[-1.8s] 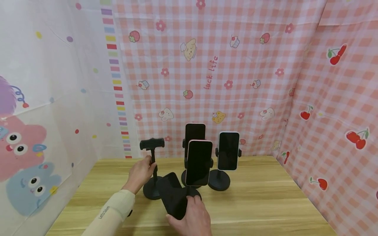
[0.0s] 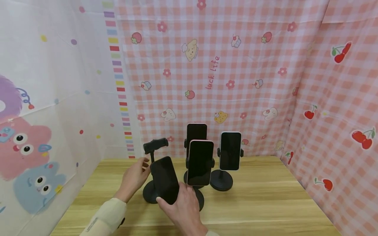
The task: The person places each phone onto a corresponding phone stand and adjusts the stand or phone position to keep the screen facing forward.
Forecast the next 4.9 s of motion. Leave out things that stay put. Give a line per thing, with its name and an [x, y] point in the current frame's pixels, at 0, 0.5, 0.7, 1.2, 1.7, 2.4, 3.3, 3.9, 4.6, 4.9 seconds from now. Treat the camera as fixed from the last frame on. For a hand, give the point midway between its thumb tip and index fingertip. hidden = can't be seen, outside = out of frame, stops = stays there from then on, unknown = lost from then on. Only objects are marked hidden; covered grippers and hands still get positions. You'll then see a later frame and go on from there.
black smartphone: [165, 180] [162, 175] [160, 171] [158, 164] [157, 155] [155, 148] [154, 144] [156, 143] stops
left hand: [151, 161] [147, 154] [147, 151] [148, 148] [151, 147] [150, 147] [149, 147] [150, 149] stops
right hand: [168, 187] [163, 181] [161, 178] [159, 171] [158, 162] [157, 155] [156, 151] [156, 150] [158, 149] [159, 149]

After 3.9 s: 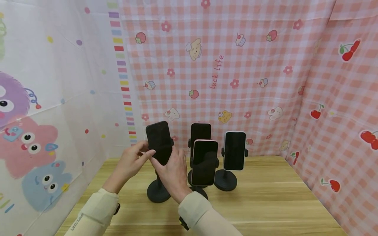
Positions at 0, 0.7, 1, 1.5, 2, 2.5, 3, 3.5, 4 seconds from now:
left hand: [154, 148] [156, 148] [156, 148] [153, 143] [154, 142] [151, 140] stops
right hand: [160, 150] [162, 149] [163, 148] [164, 148] [165, 148] [170, 142] [169, 142] [169, 143] [167, 148]

